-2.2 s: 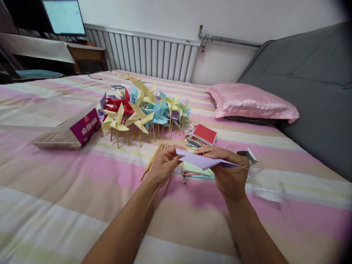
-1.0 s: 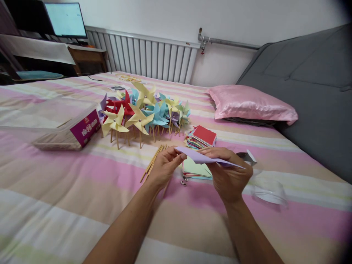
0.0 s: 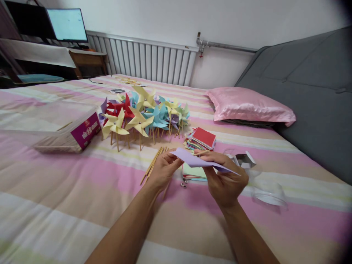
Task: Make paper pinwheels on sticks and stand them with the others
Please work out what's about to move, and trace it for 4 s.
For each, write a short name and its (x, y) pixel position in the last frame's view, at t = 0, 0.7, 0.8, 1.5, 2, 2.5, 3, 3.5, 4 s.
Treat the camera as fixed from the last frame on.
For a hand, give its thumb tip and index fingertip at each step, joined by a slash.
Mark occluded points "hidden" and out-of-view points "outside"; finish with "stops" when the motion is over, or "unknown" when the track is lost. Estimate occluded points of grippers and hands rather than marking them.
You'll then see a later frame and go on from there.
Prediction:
purple paper pinwheel on a stick: (198, 161) (199, 161) (200, 162) (207, 154) (202, 145) (185, 152) (185, 165) (182, 163) (173, 164)
left hand: (186, 157)/(189, 156) (187, 159)/(186, 158) (187, 159)/(186, 158) (189, 160)/(190, 159) (198, 164)/(198, 167) (187, 177)/(189, 174) (182, 199)/(185, 190) (174, 192)/(173, 183) (169, 188)/(173, 191)
right hand: (202, 162)/(202, 160) (203, 162)/(202, 160) (203, 162)/(203, 160) (206, 155)/(216, 150) (221, 143)/(221, 143) (189, 198)/(184, 194) (175, 211)/(172, 209) (177, 211)/(174, 204) (174, 211)/(170, 206)

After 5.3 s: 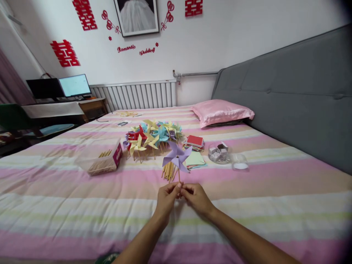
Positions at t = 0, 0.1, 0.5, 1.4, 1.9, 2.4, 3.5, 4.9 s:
purple paper pinwheel on a stick: (178, 157) (178, 160) (190, 167) (190, 166) (201, 173) (201, 173) (188, 164) (195, 164)
left hand: (183, 185)/(184, 185) (182, 186)/(185, 188) (183, 192)/(186, 201) (186, 193)/(189, 199) (194, 199)/(195, 211) (196, 201)/(197, 214) (187, 192)/(191, 198) (194, 202)/(194, 204)
right hand: (179, 189)/(179, 198) (180, 191)/(180, 199) (209, 175)/(210, 158) (200, 181)/(196, 174) (202, 173)/(201, 172) (201, 172)/(201, 174) (202, 173)/(197, 179) (203, 173)/(200, 168)

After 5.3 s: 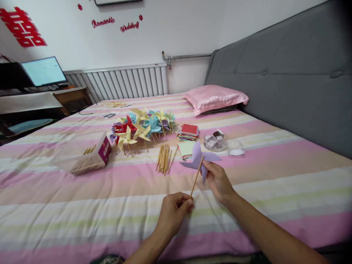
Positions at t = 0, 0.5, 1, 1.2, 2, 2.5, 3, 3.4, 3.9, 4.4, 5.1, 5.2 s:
purple paper pinwheel on a stick: (200, 161) (200, 162) (193, 155) (186, 155) (186, 154) (175, 152) (99, 140) (111, 139) (115, 139) (111, 139) stops
left hand: (193, 201)/(194, 205) (193, 202)/(196, 207) (189, 195)/(191, 197) (186, 192)/(189, 192) (185, 191)/(185, 193) (178, 188)/(178, 189) (108, 167)/(107, 166) (113, 163)/(113, 162) (119, 161)/(118, 160) (119, 168)/(114, 166) (115, 165)/(112, 165) (116, 163)/(113, 164)
right hand: (203, 161)/(202, 166) (203, 161)/(201, 162) (201, 163)/(197, 163) (191, 174)/(188, 172) (183, 184)/(183, 189) (182, 187)/(179, 182) (184, 185)/(185, 189) stops

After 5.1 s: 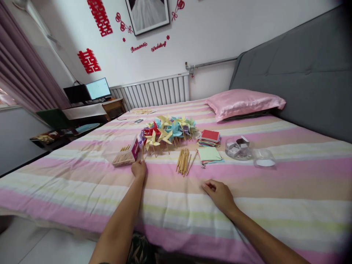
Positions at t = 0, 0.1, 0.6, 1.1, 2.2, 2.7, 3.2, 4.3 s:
left hand: (144, 160)/(141, 160) (144, 159)/(142, 159) (144, 158)/(142, 159) (145, 155)/(144, 156) (146, 156)/(144, 157) (146, 156)/(144, 157) (145, 155)/(143, 156) (191, 184)/(191, 182)
right hand: (204, 184)/(203, 189) (203, 184)/(203, 189) (202, 184)/(203, 189) (202, 184)/(203, 189) (201, 184)/(203, 189) (202, 184)/(203, 189) (202, 184)/(203, 189) (217, 170)/(216, 168)

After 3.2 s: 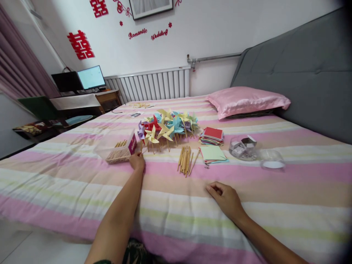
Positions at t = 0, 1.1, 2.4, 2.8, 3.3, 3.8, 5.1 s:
stack of pastel paper squares: (213, 155) (213, 155) (204, 197) (206, 199) (206, 197) (208, 200) (208, 200)
light green paper square: (213, 153) (213, 153) (204, 193) (208, 196) (206, 193) (206, 191) (207, 189)
left hand: (143, 152)/(141, 153) (197, 186)/(196, 184) (181, 190)/(184, 187) (190, 196)/(194, 194) (190, 196)/(197, 195) (188, 195)/(195, 193) (198, 198)/(202, 196)
right hand: (208, 187)/(208, 192) (225, 171)/(222, 169) (211, 203)/(210, 197) (226, 192)/(228, 189) (209, 212)/(207, 196) (211, 209)/(207, 197) (216, 200)/(208, 198)

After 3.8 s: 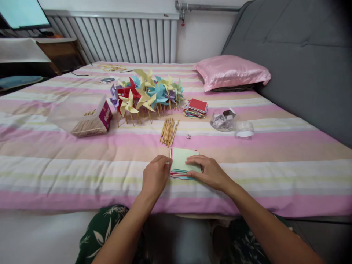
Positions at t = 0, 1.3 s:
left hand: (166, 164)/(173, 162) (176, 165)/(179, 164)
right hand: (187, 173)/(185, 164) (192, 166)/(185, 164)

